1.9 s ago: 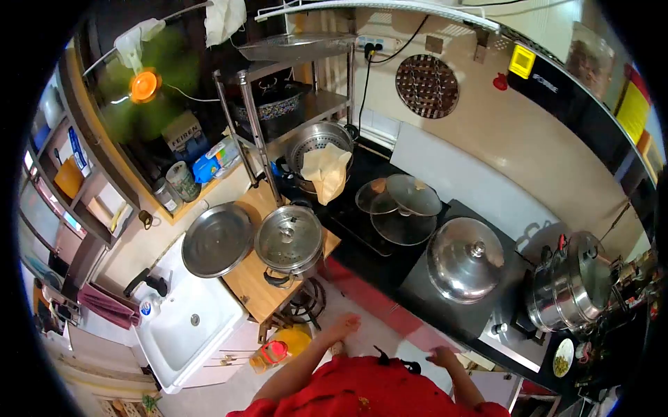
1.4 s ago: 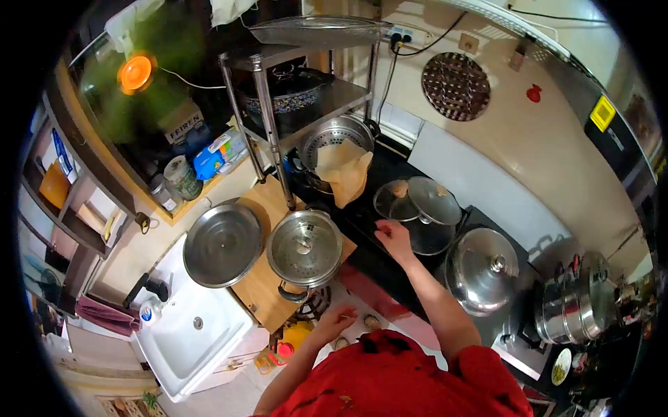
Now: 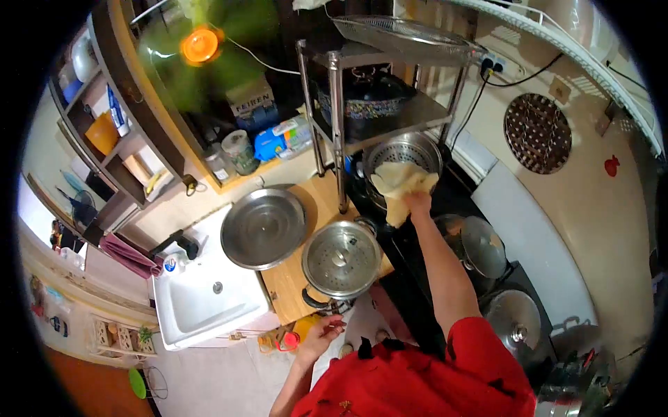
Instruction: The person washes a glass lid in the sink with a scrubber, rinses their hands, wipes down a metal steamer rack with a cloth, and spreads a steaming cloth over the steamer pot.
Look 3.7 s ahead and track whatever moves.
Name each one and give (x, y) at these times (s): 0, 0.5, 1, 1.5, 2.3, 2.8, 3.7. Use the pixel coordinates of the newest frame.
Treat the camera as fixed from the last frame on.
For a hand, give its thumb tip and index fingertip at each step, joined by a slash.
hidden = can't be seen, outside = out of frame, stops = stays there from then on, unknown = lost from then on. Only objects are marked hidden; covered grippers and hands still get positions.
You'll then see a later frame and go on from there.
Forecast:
beige mesh steaming cloth: (402, 186) (401, 159) (310, 280) (161, 335) (134, 300) (156, 304) (268, 245)
left hand: (340, 329)/(342, 319) (339, 323)/(341, 311) (281, 291)/(315, 273) (192, 335)/(185, 322) (143, 305)/(140, 294) (151, 294)/(151, 283) (280, 316)/(252, 241)
right hand: (402, 195)/(409, 193) (427, 139)/(431, 133) (346, 308)/(347, 298) (332, 314)/(322, 309) (311, 326)/(305, 321) (301, 322)/(296, 317) (264, 280)/(273, 242)

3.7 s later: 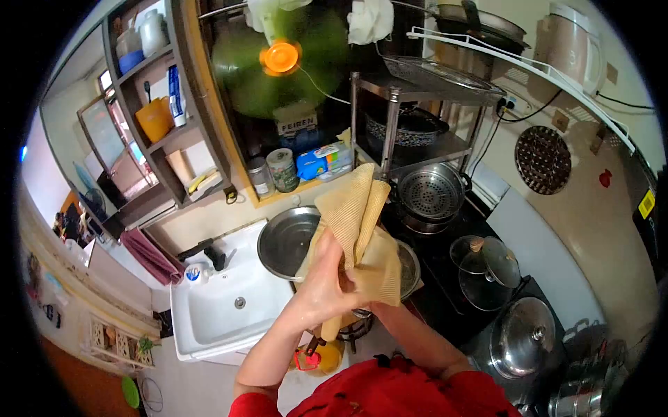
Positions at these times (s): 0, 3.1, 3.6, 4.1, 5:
beige mesh steaming cloth: (357, 235) hidden hidden (332, 8) (340, 16)

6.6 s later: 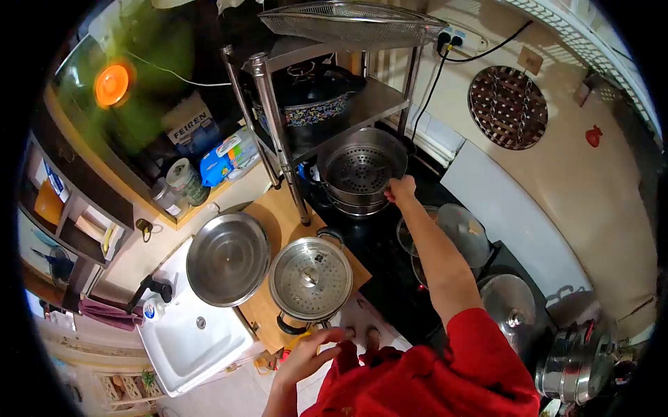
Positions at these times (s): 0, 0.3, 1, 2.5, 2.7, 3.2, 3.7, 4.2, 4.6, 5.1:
perforated steel steamer basket with black handles: (362, 166) (380, 163) (459, 291) outside outside (560, 387) (556, 367) (546, 358) (547, 371) outside
round slatted steamer rack with metal rim: (507, 107) (507, 107) (507, 107) (507, 107) (507, 107) (507, 107) (506, 112) (526, 99) (588, 212) outside
left hand: (340, 351)/(344, 335) (341, 331)/(346, 311) (406, 314)/(414, 306) (516, 341)/(530, 309) (523, 247)/(520, 225) (495, 149)/(494, 151) (491, 137)/(495, 139) (503, 125)/(504, 122) (550, 217)/(552, 215) (554, 397)/(557, 393)
right hand: (390, 181)/(391, 181) (422, 173)/(422, 174) (484, 338)/(498, 321) unknown

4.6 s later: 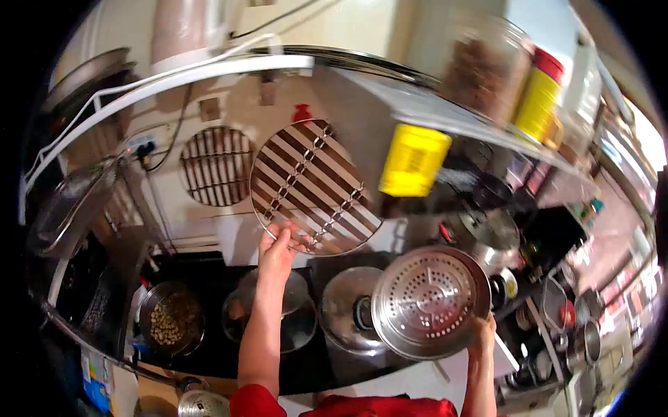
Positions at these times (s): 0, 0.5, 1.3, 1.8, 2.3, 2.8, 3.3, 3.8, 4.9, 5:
perforated steel steamer basket with black handles: (431, 302) (505, 354) (536, 376) (554, 342) (563, 306) (556, 301) stops
round slatted steamer rack with metal rim: (316, 188) (510, 298) (564, 343) (553, 299) (574, 288) (583, 291) (599, 312) (603, 320) (605, 347) (600, 346)
left hand: (286, 229)/(288, 224) (462, 309)/(462, 303) (538, 336)/(538, 335) (531, 298)/(529, 296) (554, 296)/(552, 294) (563, 299)/(562, 297) (577, 313)/(577, 312) (583, 317)/(584, 317) (600, 340)/(600, 335) (597, 339)/(596, 334)
right hand: (473, 318)/(474, 305) (531, 368)/(530, 364) (548, 387)/(544, 387) (565, 358)/(560, 360) (568, 314)/(567, 318) (562, 312)/(560, 315) (600, 324)/(598, 320) (602, 331)/(600, 334) (601, 377)/(599, 377) (599, 383)/(597, 384)

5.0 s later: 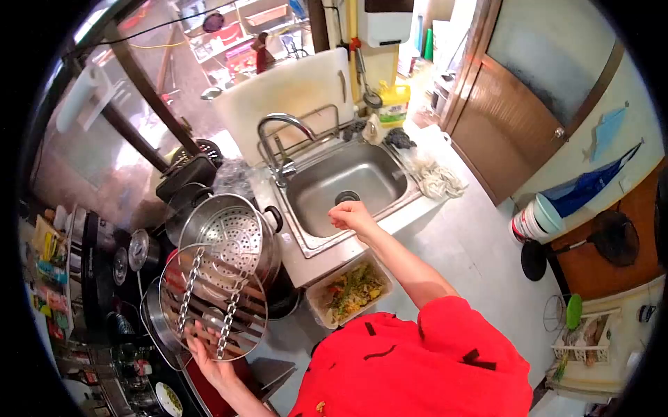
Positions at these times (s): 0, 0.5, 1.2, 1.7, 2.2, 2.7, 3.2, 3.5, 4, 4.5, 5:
round slatted steamer rack with metal rim: (213, 302) (214, 307) (231, 281) (222, 299) (212, 320) (246, 288) (252, 266) (252, 264) (239, 275) (236, 269) (214, 271)
small off-white dishcloth: (373, 129) (371, 127) (387, 96) (336, 164) (347, 145) (353, 143) (312, 167) (252, 206) (247, 218) (221, 225) (221, 273)
left hand: (194, 340)/(187, 326) (196, 343)/(188, 333) (203, 312)/(198, 301) (196, 327)/(193, 315) (192, 350)/(189, 339) (229, 323)/(220, 314) (221, 296)/(213, 280) (225, 282)/(215, 266) (233, 304)/(203, 284) (233, 301)/(202, 276) (185, 305)/(183, 284)
right hand: (333, 210)/(333, 216) (359, 136)/(361, 126) (410, 77)/(410, 66) (351, 136)/(323, 148) (330, 132)/(328, 135) (346, 118)/(344, 127) (309, 175)/(305, 151) (243, 225)/(245, 205) (243, 213)/(234, 205) (222, 219)/(210, 213) (235, 283)/(225, 283)

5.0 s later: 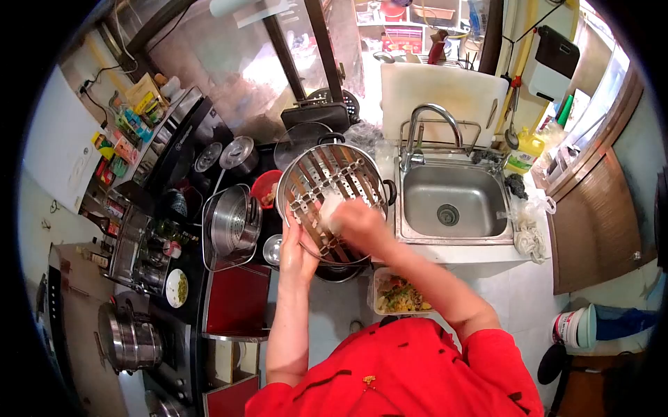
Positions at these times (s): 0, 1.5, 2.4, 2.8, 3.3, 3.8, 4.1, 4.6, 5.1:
round slatted steamer rack with metal rim: (334, 203) (349, 205) (322, 225) (336, 224) (324, 228) (311, 209) (309, 221) (310, 223) (338, 210)
small off-white dishcloth: (332, 210) (399, 203) (418, 165) (315, 191) (353, 164) (316, 225) (353, 191) (368, 195) (311, 230)
left hand: (287, 217)/(295, 198) (313, 250)/(316, 229) (265, 239)/(272, 213) (291, 234)/(296, 212) (265, 243)/(272, 216) (256, 236)/(260, 212) (251, 246)/(253, 221) (249, 245)/(255, 223) (280, 234)/(285, 213)
right hand: (346, 225)/(339, 219) (399, 177)/(394, 183) (411, 169)/(414, 154) (316, 210)/(314, 199) (369, 162)/(367, 147) (329, 235)/(325, 227) (364, 190)/(363, 176) (379, 187)/(379, 177) (323, 242)/(320, 234)

